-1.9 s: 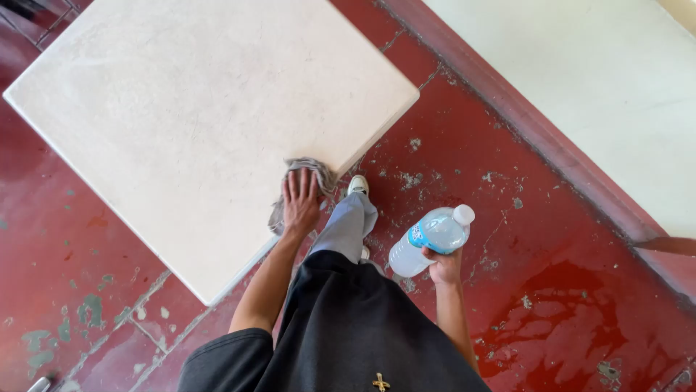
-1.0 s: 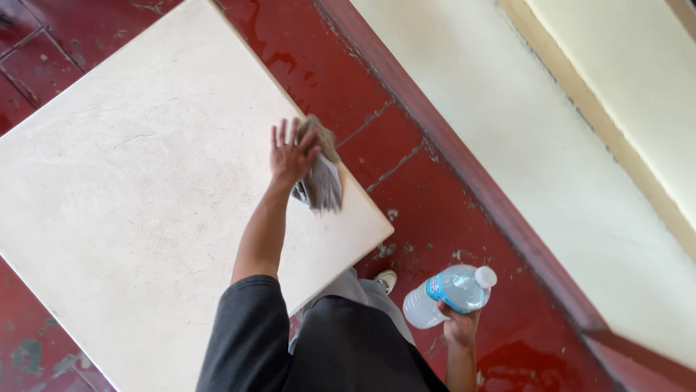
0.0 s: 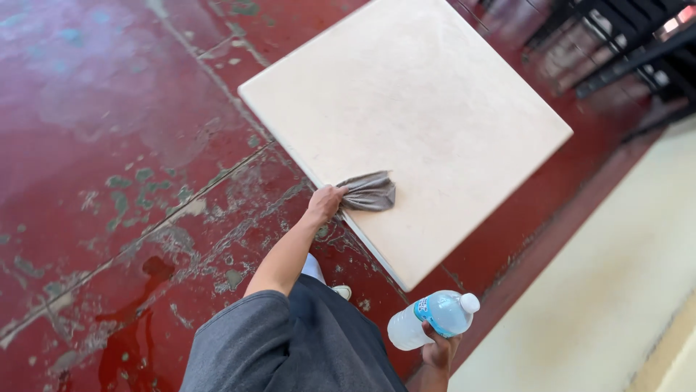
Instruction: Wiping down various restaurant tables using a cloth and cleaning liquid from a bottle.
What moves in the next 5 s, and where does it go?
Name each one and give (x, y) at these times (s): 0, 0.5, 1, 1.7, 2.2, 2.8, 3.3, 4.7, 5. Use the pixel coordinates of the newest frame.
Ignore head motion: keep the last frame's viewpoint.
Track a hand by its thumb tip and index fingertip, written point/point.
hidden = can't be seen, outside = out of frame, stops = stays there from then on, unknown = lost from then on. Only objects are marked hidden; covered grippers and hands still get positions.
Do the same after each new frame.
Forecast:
gray cleaning cloth: (368, 193) (241, 211) (135, 162) (45, 13) outside outside outside outside outside
clear plastic bottle with blue label: (432, 319) (312, 231) (165, 133) outside outside outside outside outside outside
left hand: (336, 194)/(345, 192) (219, 204)/(221, 197) (85, 149)/(93, 142) outside outside outside outside outside outside
right hand: (426, 320)/(443, 303) (304, 239)/(312, 220) (152, 141)/(166, 122) outside outside outside outside outside outside

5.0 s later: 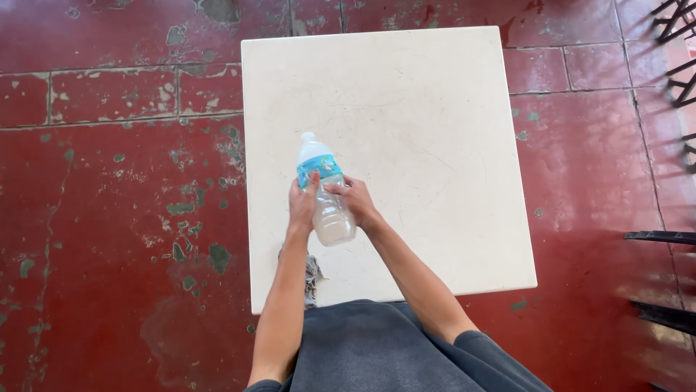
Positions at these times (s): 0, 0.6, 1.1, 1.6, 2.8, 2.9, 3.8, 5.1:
clear plastic bottle with blue label: (325, 189) (380, 171) (473, 169) (419, 178) (445, 202) (423, 203) (473, 233) (472, 285)
left hand: (315, 172)/(313, 172) (377, 153)/(371, 153) (479, 150)/(468, 150) (419, 160)/(411, 160) (447, 187)/(436, 189) (421, 186)/(411, 188) (477, 214)/(462, 214) (475, 265)/(458, 264)
right hand: (327, 186)/(326, 181) (386, 168)/(384, 164) (483, 167)/(478, 164) (427, 175)/(423, 171) (455, 200)/(448, 195) (432, 200)/(426, 195) (483, 229)/(477, 223) (481, 282)/(476, 276)

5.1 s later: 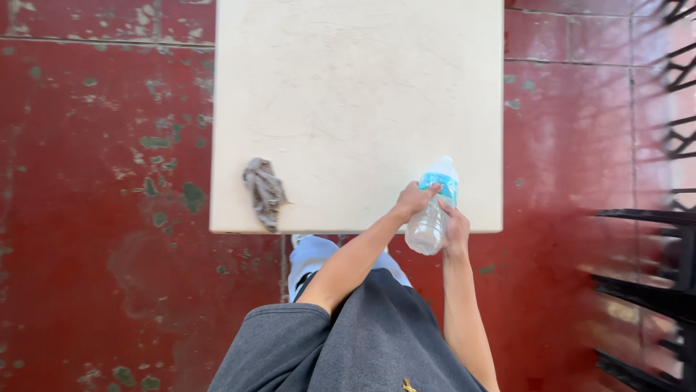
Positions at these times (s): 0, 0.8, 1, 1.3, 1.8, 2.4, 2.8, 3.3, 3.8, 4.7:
gray cleaning cloth: (264, 192) (264, 192) (264, 192) (264, 192) (264, 192) (264, 192) (264, 192) (264, 192) (264, 192) (261, 176)
clear plastic bottle with blue label: (434, 206) (345, 246) (335, 256) (360, 254) (483, 224) (411, 231) (307, 258) (248, 277) (305, 212) (376, 167)
left hand: (439, 185)/(424, 189) (332, 229)/(335, 231) (322, 240)/(322, 242) (351, 235)/(338, 238) (487, 204)/(458, 204) (407, 218)/(386, 216) (333, 271)/(282, 246) (256, 288)/(223, 267) (316, 228)/(293, 188) (297, 181)/(276, 167)
right hand: (442, 201)/(439, 197) (347, 243)/(341, 241) (336, 251)/(333, 249) (362, 245)/(358, 243) (495, 218)/(484, 216) (420, 229)/(410, 220) (323, 268)/(314, 239) (271, 291)/(258, 258) (317, 225)/(303, 209) (367, 187)/(367, 164)

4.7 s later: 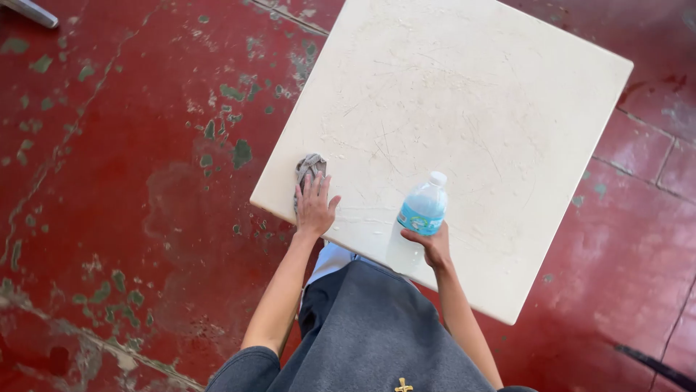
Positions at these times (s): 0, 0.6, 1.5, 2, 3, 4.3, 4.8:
gray cleaning cloth: (311, 174) (387, 153) (358, 182) (371, 221) (285, 164) (372, 232) (353, 176)
clear plastic bottle with blue label: (419, 220) (409, 251) (434, 253) (421, 255) (331, 186) (459, 248) (488, 264)
left hand: (341, 197)/(328, 175) (392, 178)/(394, 157) (378, 215)/(369, 191) (374, 240)/(350, 226) (273, 147)/(262, 150) (377, 238)/(357, 223) (383, 177)/(372, 157)
right hand: (402, 235)/(411, 213) (390, 257)/(406, 240) (421, 269)/(426, 247) (415, 277)/(414, 255) (322, 205)/(327, 185) (450, 265)/(452, 240) (471, 271)/(482, 250)

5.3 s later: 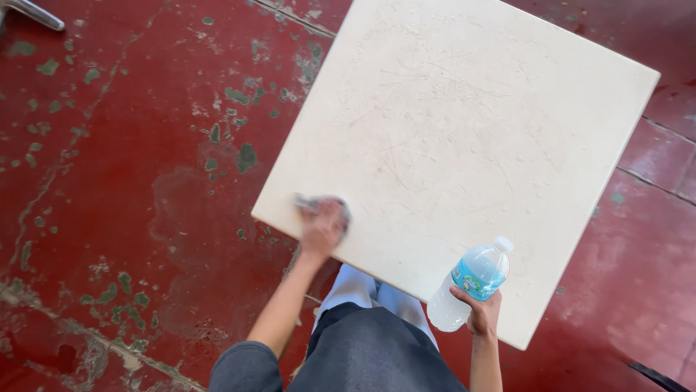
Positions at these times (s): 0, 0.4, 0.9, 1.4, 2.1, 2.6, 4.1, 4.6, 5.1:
gray cleaning cloth: (325, 211) (344, 163) (353, 225) (504, 310) (366, 254) (511, 316) (545, 274) (589, 203) (557, 287)
clear plastic bottle with blue label: (471, 284) (441, 284) (479, 313) outside outside outside outside outside outside
left hand: (341, 221)/(337, 202) (371, 170)/(363, 148) (373, 243)/(365, 217) (511, 343)/(530, 330) (393, 262)/(381, 238) (523, 351)/(535, 338) (570, 293)/(569, 269) (615, 224)/(610, 197) (581, 300)/(562, 280)
right hand: (451, 290)/(468, 270) (424, 292)/(440, 269) (461, 316)/(477, 297) outside/(558, 378) outside outside outside outside outside

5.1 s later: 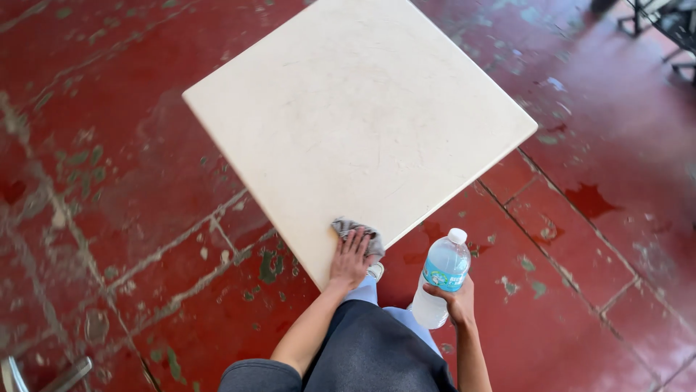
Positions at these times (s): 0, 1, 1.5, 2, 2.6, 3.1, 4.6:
gray cleaning cloth: (359, 236) (345, 171) (396, 184) (338, 106) (312, 136) (430, 86) (487, 146)
clear plastic bottle with blue label: (442, 278) (491, 225) (463, 181) (451, 172) (472, 170) (488, 174) (646, 143)
left hand: (373, 256)/(367, 234) (371, 164)/(350, 154) (408, 198)/(402, 182) (366, 105)/(349, 94) (324, 134)/(303, 125) (452, 102)/(444, 81) (517, 151)/(504, 138)
right hand: (425, 287)/(441, 266) (480, 238)/(484, 221) (454, 194)/(455, 178) (440, 183)/(441, 168) (461, 179)/(465, 168) (477, 182)/(483, 172) (642, 155)/(631, 138)

